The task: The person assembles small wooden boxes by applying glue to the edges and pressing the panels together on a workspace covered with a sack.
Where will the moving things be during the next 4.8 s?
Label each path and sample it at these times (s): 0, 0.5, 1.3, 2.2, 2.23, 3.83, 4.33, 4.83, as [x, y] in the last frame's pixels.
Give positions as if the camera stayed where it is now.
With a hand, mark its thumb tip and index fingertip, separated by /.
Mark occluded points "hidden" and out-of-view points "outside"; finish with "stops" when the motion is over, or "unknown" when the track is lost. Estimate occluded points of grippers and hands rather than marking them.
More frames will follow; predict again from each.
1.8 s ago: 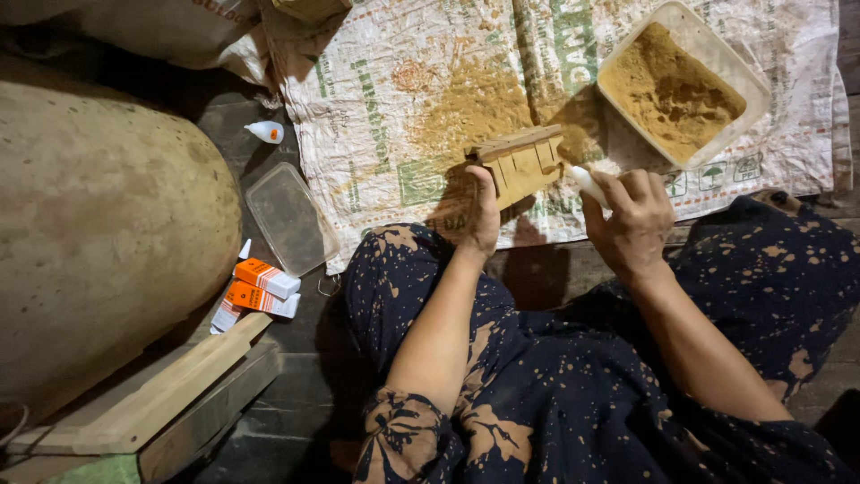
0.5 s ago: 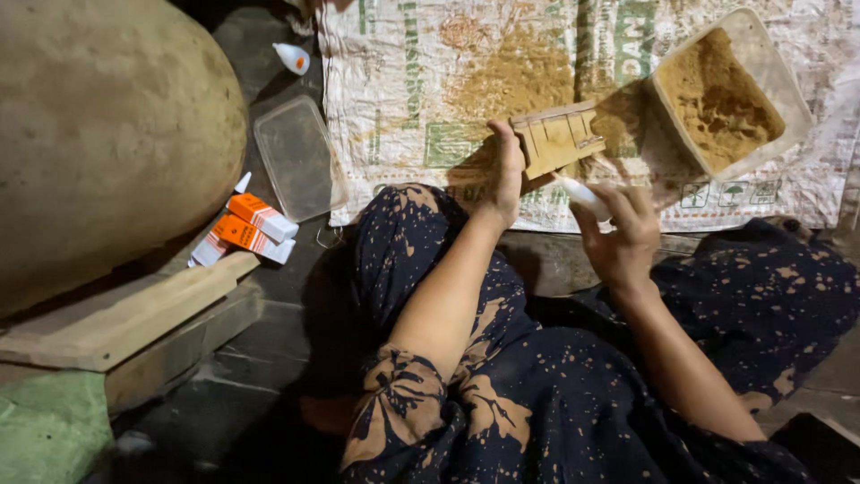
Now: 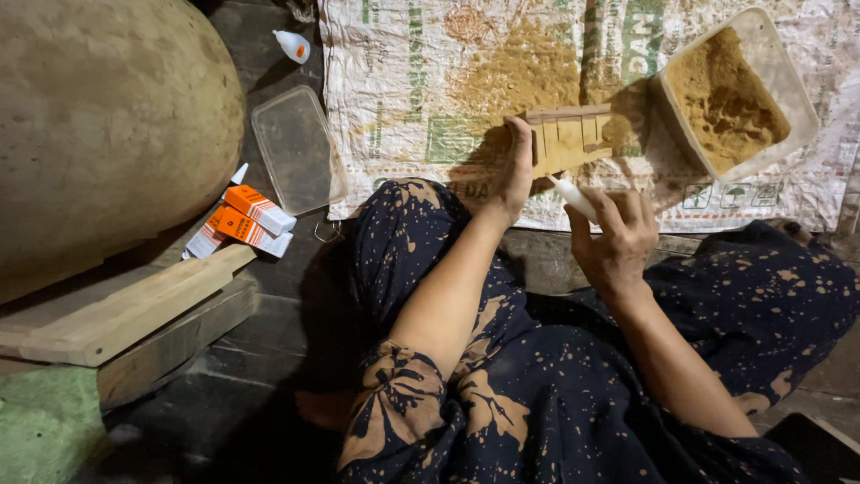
small grooved wooden box: [567, 140] [568, 139] [565, 138] [565, 138] [565, 137] [525, 103] [524, 87] [569, 97]
white glue bottle: [575, 198] [566, 196] [581, 189] [612, 181] [612, 181] hidden [838, 271] outside
left hand: [522, 107]/[541, 147] [518, 121]/[544, 127] [514, 111]/[529, 152] [512, 109]/[529, 153] [513, 110]/[529, 154] [472, 97]/[513, 103] [499, 124]/[488, 131] [536, 146]/[528, 142]
right hand: [574, 200]/[582, 193] [569, 195]/[571, 189] [585, 190]/[586, 187] [610, 185]/[618, 179] [611, 184]/[618, 179] unknown

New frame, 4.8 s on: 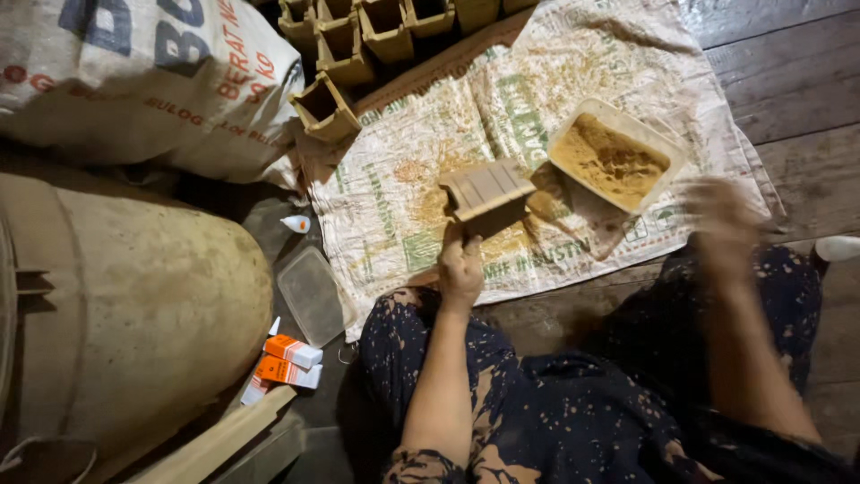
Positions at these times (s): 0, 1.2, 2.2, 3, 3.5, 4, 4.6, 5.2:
small grooved wooden box: [488, 196] [501, 229] [511, 239] [512, 242] [517, 245] [521, 240] [513, 241] [513, 240]
left hand: [477, 237]/[473, 235] [493, 244]/[469, 220] [500, 266]/[481, 240] [508, 260]/[484, 236] [509, 259]/[477, 233] [527, 263]/[474, 235] stops
right hand: [714, 214]/[731, 184] [614, 171]/[621, 179] [543, 221]/[551, 211] [537, 230]/[551, 215] [524, 251]/[536, 218] [633, 182]/[636, 178] [542, 213]/[540, 217] [518, 239]/[526, 215]

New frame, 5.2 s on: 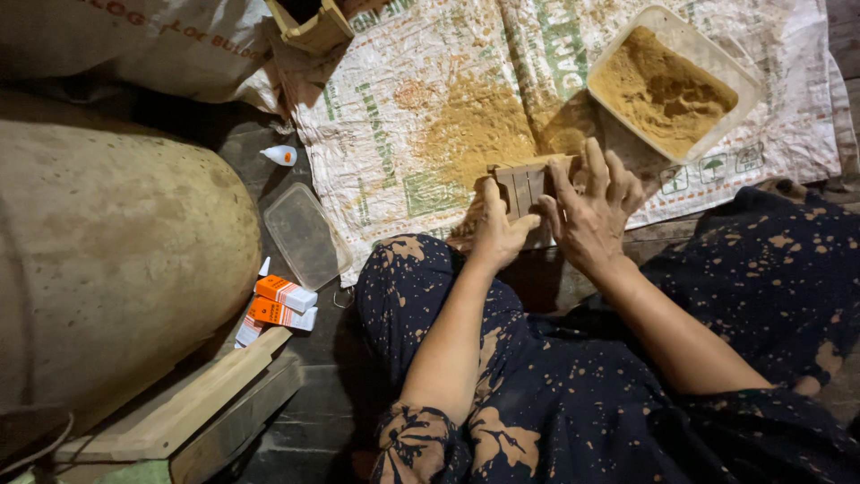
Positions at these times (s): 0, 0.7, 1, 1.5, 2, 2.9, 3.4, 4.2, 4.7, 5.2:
left hand: [541, 217]/[489, 177] [534, 219]/[492, 176] [529, 224]/[494, 179] [542, 217]/[493, 178] [543, 216]/[492, 179] [521, 229]/[499, 175] [524, 224]/[495, 179] [542, 216]/[493, 176] [534, 219]/[513, 189] [524, 225]/[508, 181]
right hand: [540, 190]/[552, 162] [533, 196]/[535, 170] [530, 199]/[532, 170] [605, 146]/[605, 131] [649, 113]/[654, 119] [507, 205]/[511, 175] [517, 204]/[521, 174] [673, 122]/[680, 128] [540, 173]/[540, 169] [515, 164]/[523, 151]

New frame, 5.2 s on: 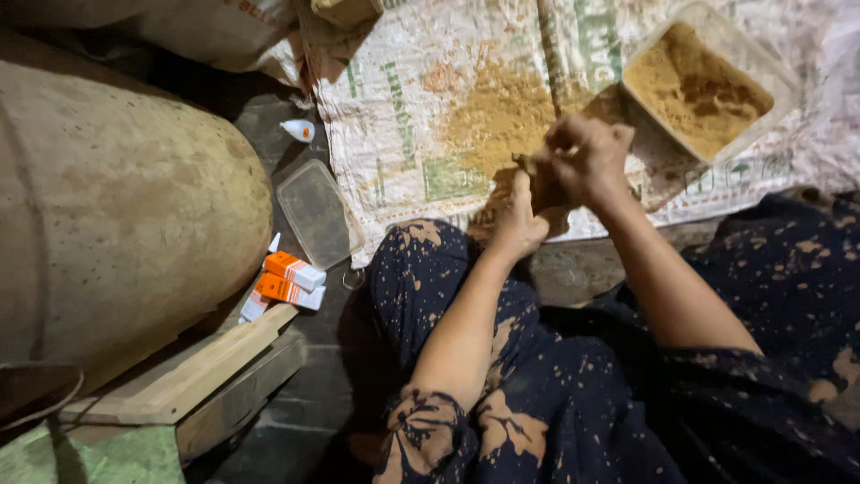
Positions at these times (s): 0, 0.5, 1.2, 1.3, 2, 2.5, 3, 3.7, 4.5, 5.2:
small grooved wooden box: [546, 180] [567, 182] [560, 177] stops
left hand: [544, 219]/[530, 174] [570, 214]/[520, 173] [560, 211]/[540, 183] [553, 212]/[538, 178] [556, 232]/[536, 188] [563, 219]/[527, 175] [565, 213]/[528, 186] [560, 216]/[531, 165] [553, 224]/[531, 174] [565, 218]/[531, 172]
right hand: [540, 157]/[550, 144] [692, 125]/[691, 123] [543, 181]/[539, 168] [539, 190]/[539, 168] [543, 189]/[543, 172] [550, 179]/[542, 168] [692, 114]/[690, 134] [532, 190]/[531, 167] [525, 202]/[524, 182] [564, 173]/[563, 163]

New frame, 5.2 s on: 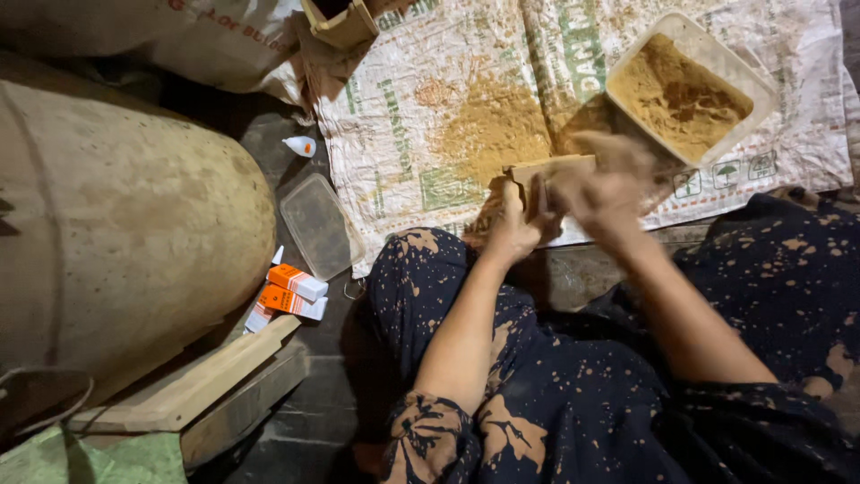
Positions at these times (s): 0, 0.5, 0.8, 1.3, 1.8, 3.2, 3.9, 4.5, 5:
right hand: [553, 176]/[552, 166] [684, 121]/[676, 125] [589, 162]/[596, 158] [587, 160]/[600, 149] [588, 160]/[597, 151] [579, 182]/[574, 176] [579, 178]/[582, 170] [568, 186]/[572, 170] [695, 125]/[696, 130]

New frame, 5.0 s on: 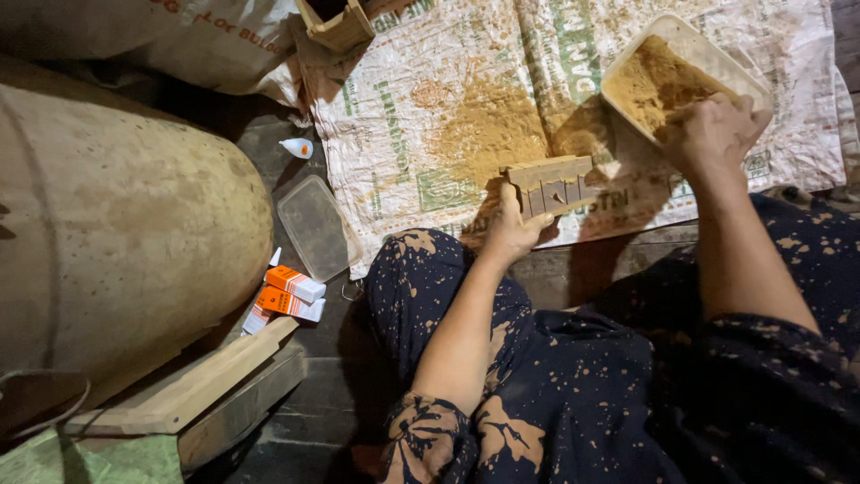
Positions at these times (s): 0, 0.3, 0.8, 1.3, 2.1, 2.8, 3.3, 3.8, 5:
right hand: [690, 125]/[691, 130] [668, 118]/[667, 120] [578, 165]/[587, 168] [567, 186]/[548, 179] [568, 172]/[555, 171] [679, 114]/[675, 115] [573, 164]/[577, 168] [543, 188]/[540, 181] [684, 116]/[673, 133]

